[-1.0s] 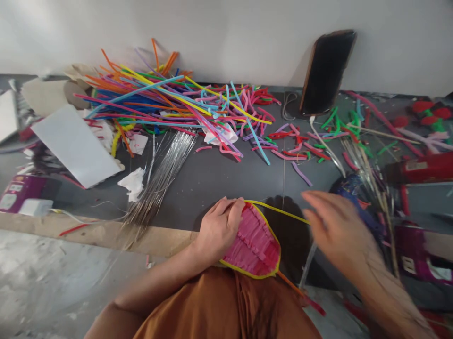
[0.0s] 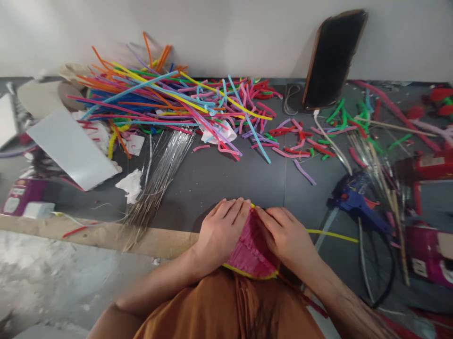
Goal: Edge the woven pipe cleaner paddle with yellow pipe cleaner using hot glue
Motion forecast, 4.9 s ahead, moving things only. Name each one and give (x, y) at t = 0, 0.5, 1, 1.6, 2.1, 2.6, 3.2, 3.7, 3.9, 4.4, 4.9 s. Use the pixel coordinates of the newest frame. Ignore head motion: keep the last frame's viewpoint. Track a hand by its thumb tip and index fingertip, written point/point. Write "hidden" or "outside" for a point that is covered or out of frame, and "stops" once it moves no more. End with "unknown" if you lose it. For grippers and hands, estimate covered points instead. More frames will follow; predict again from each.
long yellow pipe cleaner: (253, 206) (256, 207) (261, 213) (265, 218) (267, 222) (266, 223) (258, 212) (258, 212) (259, 212) (258, 211) (262, 215)
left hand: (241, 219)/(249, 204) (240, 218)/(247, 201) (243, 220)/(254, 208) (243, 220)/(253, 208) (246, 223)/(261, 211) (248, 222)/(260, 212) (243, 219)/(249, 203) (237, 217)/(247, 197) (239, 214)/(241, 186) (230, 210)/(230, 181) (248, 220)/(264, 202)
right hand: (263, 223)/(255, 209) (269, 230)/(258, 213) (276, 236)/(264, 221) (292, 251)/(275, 233) (291, 253)/(275, 234) (281, 248)/(272, 232) (274, 237)/(261, 218) stops

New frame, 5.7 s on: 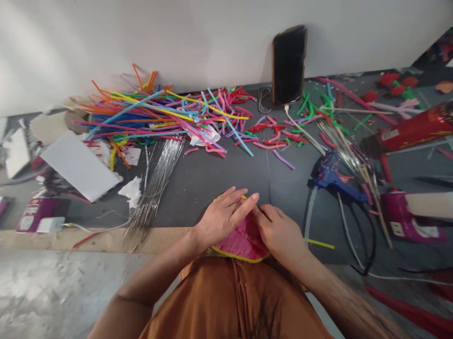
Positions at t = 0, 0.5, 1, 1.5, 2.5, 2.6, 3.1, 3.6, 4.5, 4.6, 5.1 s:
pink woven pipe cleaner paddle: (241, 233) (242, 231) (244, 231) (237, 233) (249, 227) (250, 227) (249, 226) (250, 226) (244, 230) (243, 231) (240, 236)
long yellow pipe cleaner: (245, 198) (268, 208) (274, 231) (244, 252) (233, 239) (232, 238) (233, 237) (237, 237) (263, 249) (258, 249) (271, 251)
blue hot glue gun: (334, 177) (334, 177) (334, 177) (334, 177) (320, 223) (296, 229) (279, 225) (278, 226) (315, 188) (318, 179) (326, 183)
left hand: (240, 209)/(256, 197) (240, 209)/(257, 196) (242, 210)/(257, 198) (250, 216)/(259, 204) (245, 211)/(256, 196) (244, 211)/(255, 196) (244, 211)/(256, 194) (246, 210)/(259, 191) (237, 209)/(253, 195) stops
right hand: (260, 218)/(250, 204) (284, 212)/(274, 200) (282, 243)/(275, 235) (257, 258)/(241, 249) (304, 223)/(301, 215) (286, 236)/(282, 227) (274, 230)/(271, 224) (276, 230)/(270, 225) (320, 197)/(319, 183) (324, 192)/(326, 173) (260, 229)/(248, 223)

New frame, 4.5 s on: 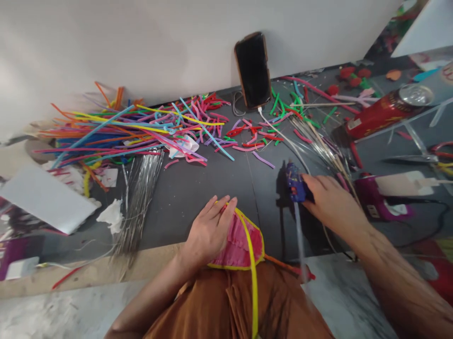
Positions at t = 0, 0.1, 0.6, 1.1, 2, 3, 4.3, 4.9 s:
pink woven pipe cleaner paddle: (232, 240) (232, 241) (229, 246) (232, 243) (229, 243) (228, 243) (222, 244) (221, 245)
long yellow pipe cleaner: (252, 256) (249, 258) (261, 256) (263, 253) (269, 263) (283, 274) (273, 255) (257, 246)
left hand: (224, 219)/(237, 202) (225, 221)/(238, 205) (226, 220)/(239, 201) (232, 229)/(246, 213) (227, 229)/(240, 212) (236, 220)/(254, 207) (225, 231)/(238, 215) (235, 233)/(240, 224)
right hand: (302, 193)/(300, 179) (305, 187)/(305, 169) (249, 235)/(237, 231) (253, 232)/(240, 224) (257, 239)/(244, 231) (263, 246)/(252, 241) (265, 244)/(252, 235) (258, 244)/(245, 234)

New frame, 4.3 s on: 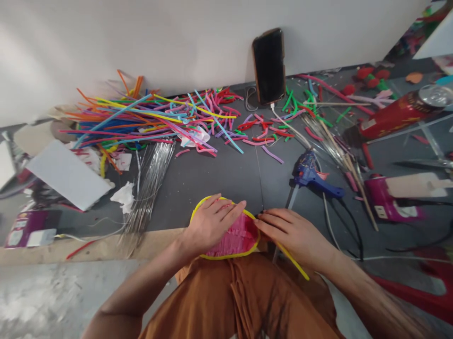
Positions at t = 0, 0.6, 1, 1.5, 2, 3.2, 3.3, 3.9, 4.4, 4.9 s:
long yellow pipe cleaner: (276, 243) (261, 232) (253, 242) (236, 240) (225, 237) (222, 237) (222, 237) (221, 237) (222, 237) (264, 240)
blue hot glue gun: (311, 175) (311, 175) (311, 175) (308, 172) (317, 207) (272, 223) (272, 223) (274, 225) (275, 225) (306, 176)
left hand: (230, 217)/(243, 204) (240, 219)/(245, 212) (240, 221)/(245, 207) (238, 222)/(244, 209) (233, 221)/(242, 208) (232, 219)/(241, 208) (232, 218)/(241, 208) (232, 219)/(238, 209) (231, 219)/(239, 209) (236, 221)/(243, 211)
right hand: (268, 233)/(256, 224) (263, 230)/(251, 219) (258, 244)/(247, 238) (318, 184)/(317, 160) (293, 220)/(289, 210) (264, 231)/(264, 224) (264, 232)/(265, 225) (266, 233)/(265, 225) (267, 235)/(266, 226) (316, 187)/(311, 170)

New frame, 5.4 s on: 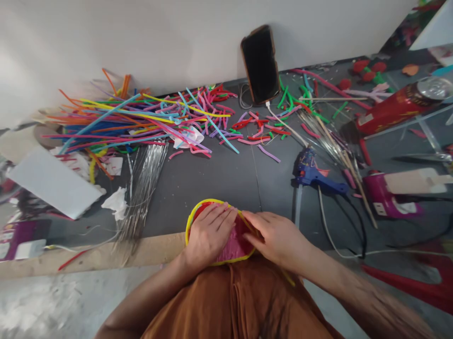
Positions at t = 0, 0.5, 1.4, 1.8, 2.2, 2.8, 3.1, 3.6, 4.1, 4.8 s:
long yellow pipe cleaner: (244, 217) (241, 213) (248, 217) (252, 221) (250, 219) (250, 218) (250, 218) (253, 221) (252, 221) (251, 216)
left hand: (229, 224)/(238, 212) (232, 223)/(239, 215) (236, 225)/(245, 215) (238, 225)/(245, 215) (225, 217)/(237, 206) (242, 238)/(246, 219) (242, 237)/(246, 218) (243, 237)/(248, 218) (245, 236)/(247, 218) (240, 228)/(242, 209)
right hand: (248, 232)/(240, 215) (260, 228)/(245, 216) (267, 232)/(252, 220) (273, 237)/(257, 224) (268, 233)/(255, 220) (268, 230)/(255, 219) (270, 230)/(256, 218) (271, 237)/(259, 225) (267, 241)/(257, 226) (267, 231)/(255, 218)

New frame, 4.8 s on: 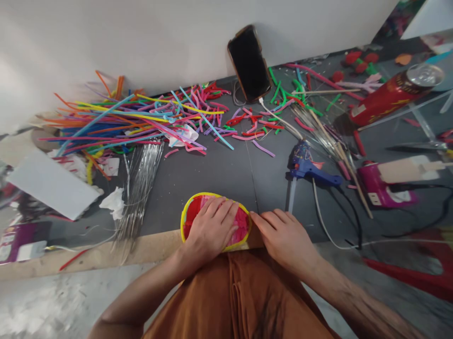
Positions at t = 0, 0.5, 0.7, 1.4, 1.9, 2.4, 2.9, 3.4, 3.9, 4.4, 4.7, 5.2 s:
long yellow pipe cleaner: (246, 211) (239, 205) (238, 204) (245, 208) (263, 206) (265, 231) (250, 233) (244, 233) (247, 236) (247, 236) (247, 236) (257, 234)
blue hot glue gun: (308, 166) (308, 166) (308, 166) (308, 166) (308, 166) (308, 166) (301, 161) (327, 164) (276, 210) (273, 209) (275, 210) (284, 210)
left hand: (236, 223)/(238, 204) (235, 222)/(236, 204) (236, 223)/(236, 205) (236, 223)/(239, 205) (236, 225)/(238, 205) (237, 212)/(239, 206) (232, 213)/(238, 208) stops
right hand: (263, 225)/(251, 213) (246, 214)/(242, 208) (246, 212)/(242, 209) (254, 213)/(246, 206) (261, 208)/(254, 207) (261, 225)/(248, 219) (312, 175)/(308, 155) (321, 177)/(321, 151) (272, 217)/(269, 209) (268, 214)/(266, 208) (269, 215)/(267, 209) (274, 217)/(272, 209)

